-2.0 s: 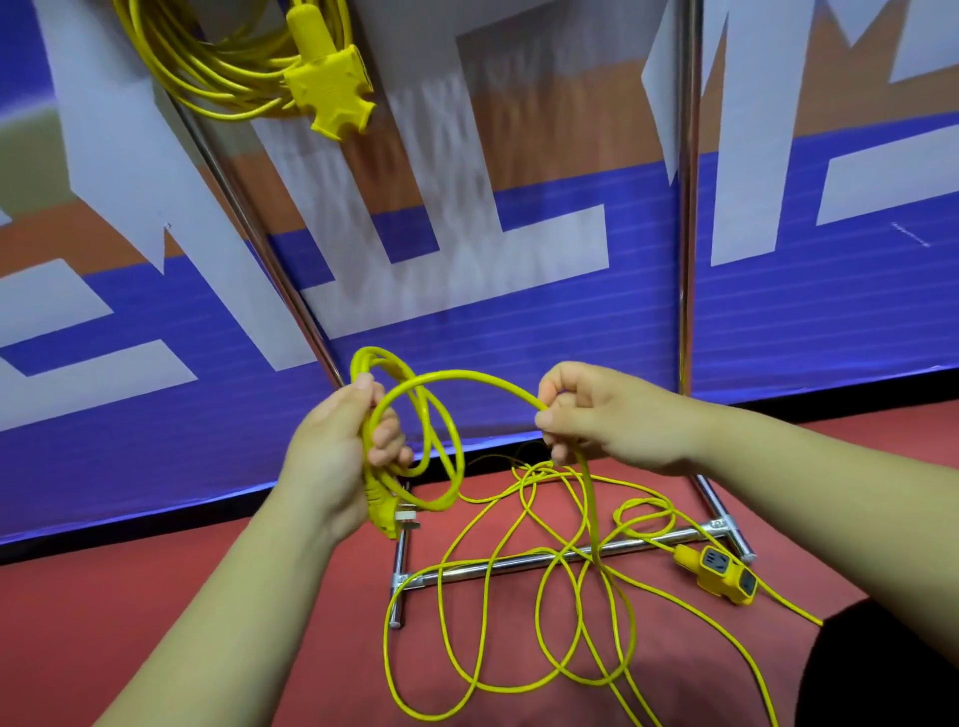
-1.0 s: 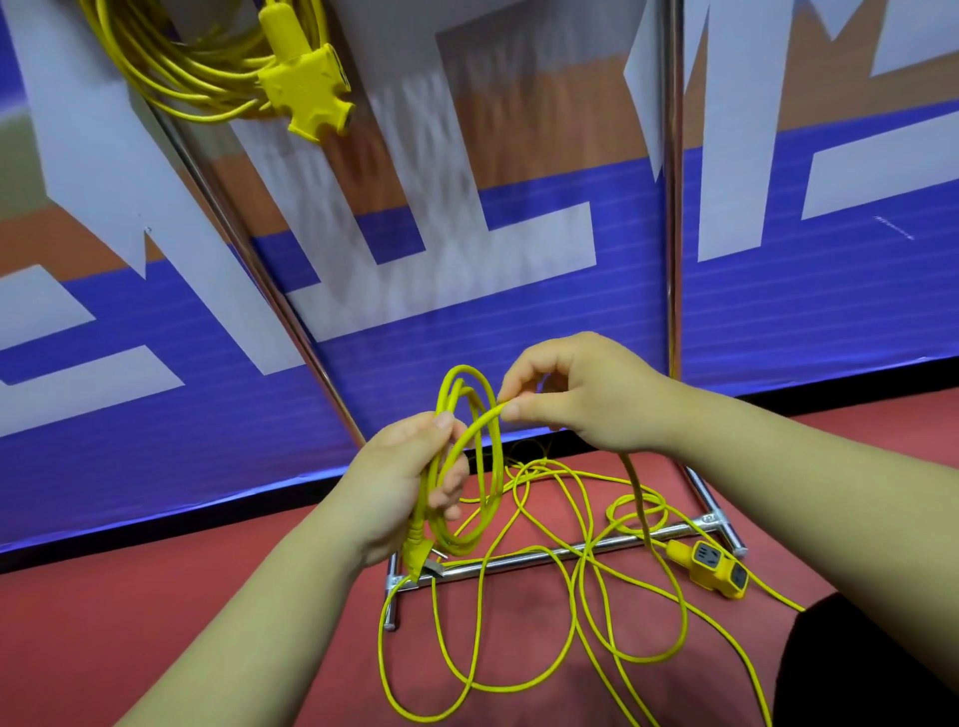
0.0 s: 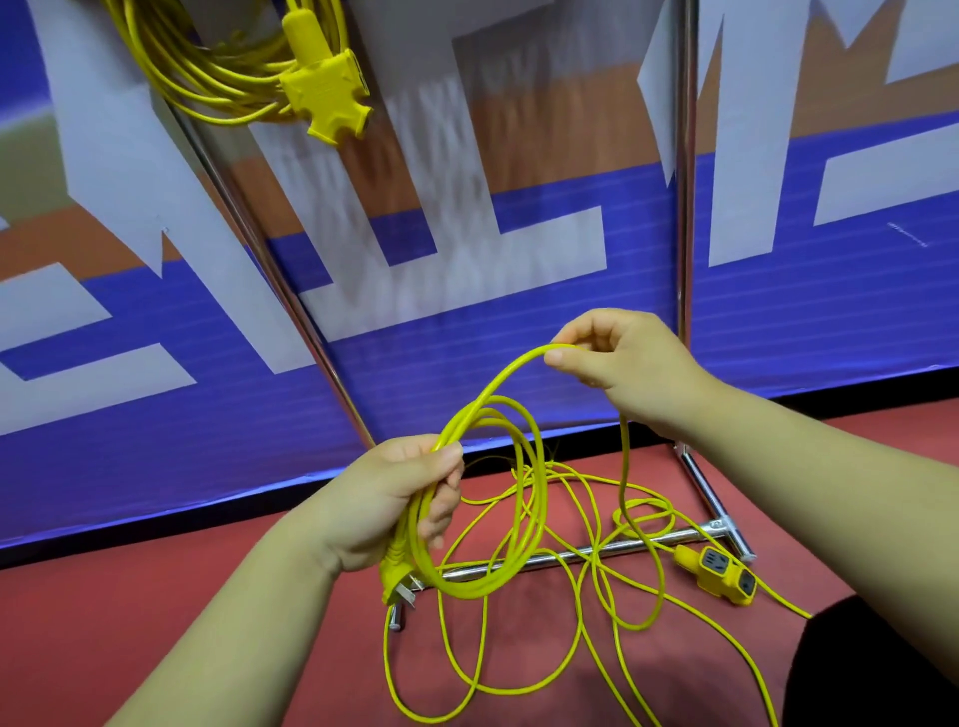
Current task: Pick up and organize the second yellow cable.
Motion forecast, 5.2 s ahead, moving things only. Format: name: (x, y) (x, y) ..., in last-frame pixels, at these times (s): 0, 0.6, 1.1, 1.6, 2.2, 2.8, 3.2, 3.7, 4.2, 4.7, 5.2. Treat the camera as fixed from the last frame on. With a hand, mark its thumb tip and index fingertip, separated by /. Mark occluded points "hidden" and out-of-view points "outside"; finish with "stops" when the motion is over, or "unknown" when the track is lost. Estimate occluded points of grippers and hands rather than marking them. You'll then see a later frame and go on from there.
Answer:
yellow extension cable: (502, 517) (531, 501) (558, 499) (498, 451) (399, 434) (410, 503) (432, 489) (436, 485) (482, 509) (461, 473) (483, 511)
left hand: (465, 451)/(456, 484) (535, 467)/(533, 445) (571, 466)/(562, 468) (492, 411)/(472, 413) (340, 380)/(357, 382) (353, 425)/(380, 460) (386, 405)/(401, 444) (368, 390)/(377, 418) (467, 437)/(473, 463) (399, 390)/(417, 411) (458, 433)/(471, 464)
right hand: (547, 356)/(555, 355) (523, 365)/(527, 355) (527, 349)/(530, 341) (543, 424)/(558, 401) (479, 507)/(499, 485) (546, 354)/(553, 357) (562, 362)/(573, 378) (548, 539)/(534, 534) (491, 475)/(506, 442) (551, 484)/(549, 459) (512, 391)/(524, 386)

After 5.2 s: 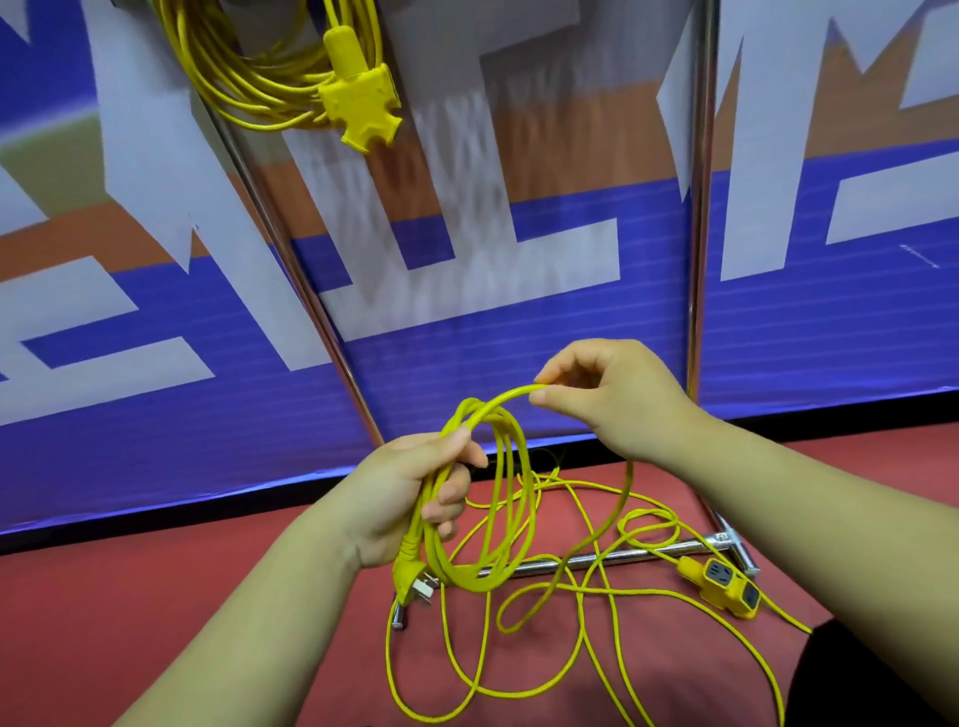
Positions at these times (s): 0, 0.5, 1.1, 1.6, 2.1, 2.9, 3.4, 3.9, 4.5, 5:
yellow extension cable: (498, 507) (499, 493) (550, 502) (472, 419) (398, 416) (438, 478) (492, 489) (495, 439) (446, 479) (518, 494)
left hand: (476, 431)/(487, 462) (484, 433)/(468, 457) (569, 480)/(553, 484) (437, 368)/(449, 375) (322, 353)/(334, 355) (386, 386)/(405, 412) (495, 473)/(491, 447) (463, 412)/(462, 408) (422, 418)/(425, 439) (493, 423)/(505, 451)
right hand: (528, 393)/(541, 388) (561, 429)/(543, 421) (531, 387)/(523, 378) (548, 494)/(566, 456) (478, 539)/(491, 506) (559, 504)/(564, 504) (541, 460)/(526, 448) (571, 429)/(572, 406) (547, 443)/(537, 445) (524, 404)/(510, 397)

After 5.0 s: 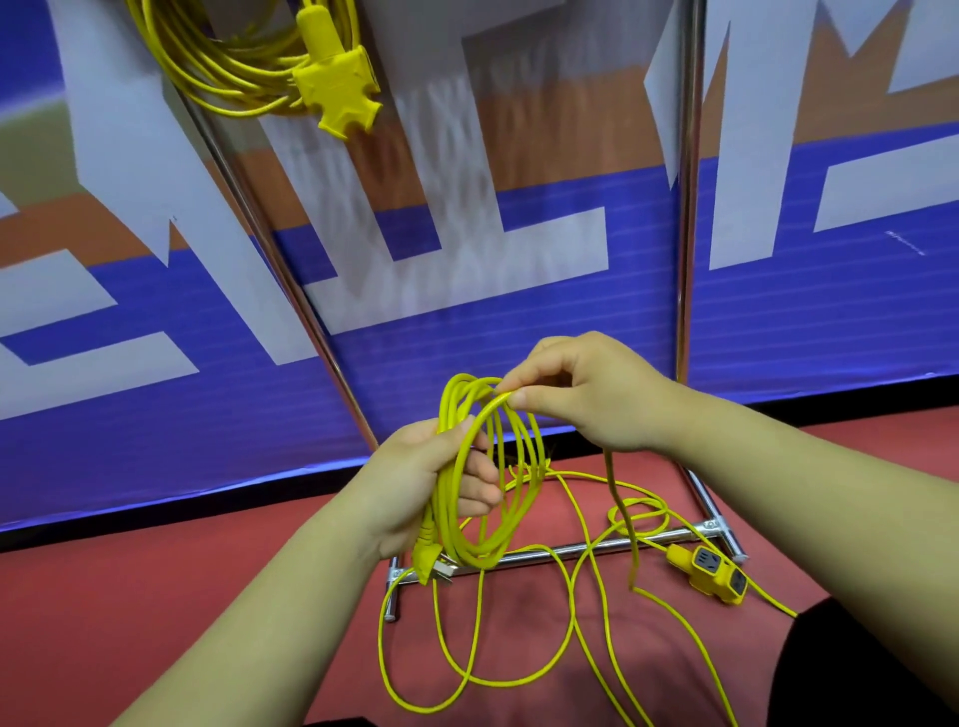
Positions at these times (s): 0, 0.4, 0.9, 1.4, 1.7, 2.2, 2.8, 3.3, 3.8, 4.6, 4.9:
yellow extension cable: (502, 487) (521, 488) (507, 457) (454, 439) (407, 429) (469, 500) (536, 468) (431, 410) (363, 507) (388, 496) (457, 487)
left hand: (477, 416)/(490, 444) (517, 420)/(534, 451) (463, 382)/(455, 423) (383, 367)/(393, 400) (313, 360)/(333, 372) (487, 457)/(490, 442) (534, 414)/(527, 420) (368, 339)/(381, 343) (367, 422)/(360, 439) (374, 400)/(380, 419) (470, 426)/(483, 445)
right hand: (507, 396)/(494, 390) (525, 382)/(533, 375) (556, 398)/(562, 379) (526, 460)/(541, 436) (530, 487)/(535, 465) (491, 385)/(502, 363) (547, 377)/(552, 354) (513, 481)/(520, 454) (548, 430)/(532, 430) (504, 511)/(480, 505) (499, 458)/(485, 437)

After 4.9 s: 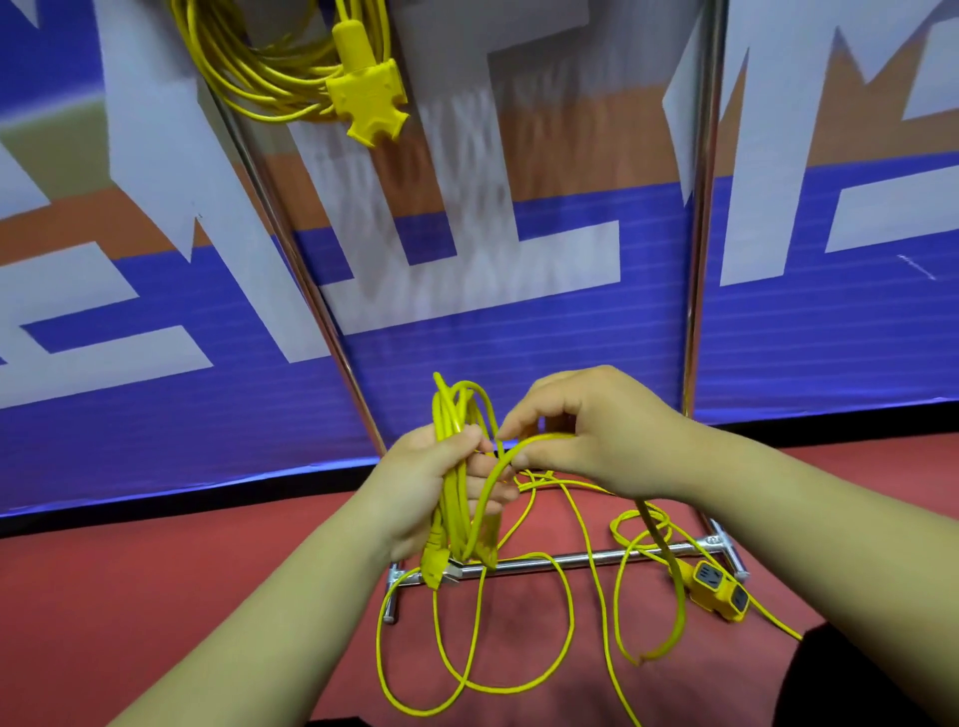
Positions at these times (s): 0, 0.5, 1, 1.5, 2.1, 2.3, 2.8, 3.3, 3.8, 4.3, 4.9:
yellow extension cable: (468, 487) (535, 504) (451, 446) (495, 491) (533, 454) (497, 425) (409, 456) (440, 474) (402, 437) (415, 441) (427, 470)
left hand: (482, 429)/(494, 448) (549, 443)/(535, 473) (419, 382)/(425, 412) (536, 470)/(529, 451) (539, 418)/(544, 434) (469, 373)/(479, 380) (398, 398)/(408, 398) (413, 410)/(426, 420) (330, 360)/(339, 371) (358, 368)/(371, 374) (418, 398)/(432, 410)
right hand: (511, 460)/(498, 439) (568, 441)/(576, 416) (566, 431)/(564, 417) (523, 364)/(524, 352) (563, 382)/(574, 373) (554, 476)/(564, 443) (528, 447)/(531, 433) (590, 440)/(582, 447) (541, 550)/(530, 540) (562, 417)/(566, 434) (520, 495)/(472, 494)

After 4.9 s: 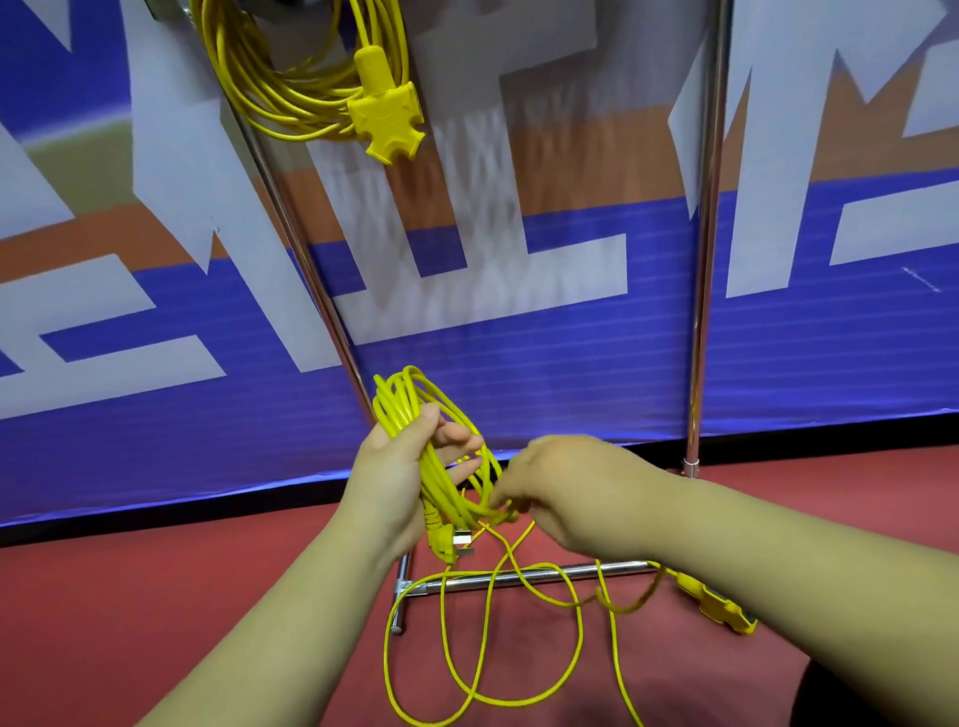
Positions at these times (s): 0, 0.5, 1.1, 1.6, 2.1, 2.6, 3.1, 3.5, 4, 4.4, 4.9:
yellow extension cable: (444, 477) (515, 507) (566, 482) (530, 496) (528, 491) (525, 493) (569, 497) (537, 442) (436, 412) (378, 482) (431, 462)
left hand: (435, 406)/(448, 419) (518, 452)/(541, 462) (536, 426)/(540, 439) (510, 417)/(541, 435) (518, 435)/(527, 454) (551, 461)/(550, 467) (613, 481)/(599, 478) (551, 410)/(538, 433) (381, 358)/(374, 388) (369, 398)/(367, 419) (387, 378)/(394, 396)
right hand: (536, 501)/(487, 501) (556, 500)/(578, 448) (639, 464)/(647, 434) (593, 409)/(600, 401) (594, 423)/(595, 410) (582, 383)/(580, 366) (566, 375)/(564, 360) (581, 402)/(584, 392) (534, 507)/(548, 473) (512, 437)/(526, 427) (577, 511)/(576, 516)

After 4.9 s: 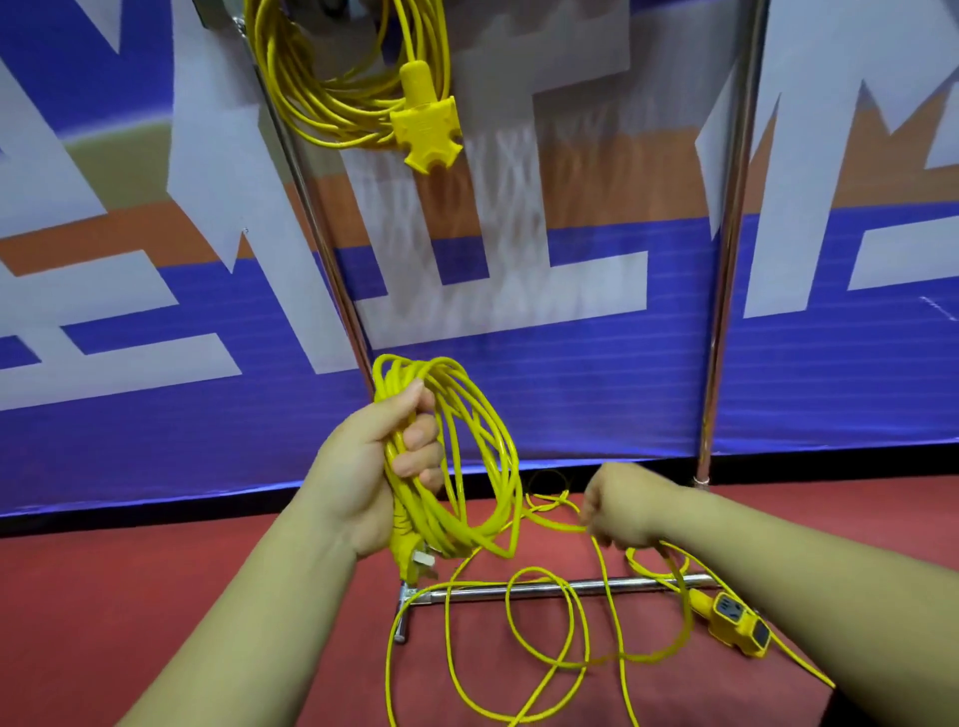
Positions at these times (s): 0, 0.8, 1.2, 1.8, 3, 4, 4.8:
yellow extension cable: (457, 468) (401, 455) (413, 463) (545, 525) (512, 510) (532, 436) (413, 453)
left hand: (426, 382)/(431, 399) (366, 380)/(370, 394) (414, 403)/(421, 413) (559, 440)/(572, 452) (534, 468)/(537, 459) (499, 375)/(507, 380) (357, 387)/(373, 390)
right hand: (596, 524)/(594, 529) (645, 620)/(622, 610) (580, 506)/(546, 514) (590, 413)/(595, 398) (576, 390)/(573, 378) (611, 489)/(620, 464) (509, 556)/(519, 535)

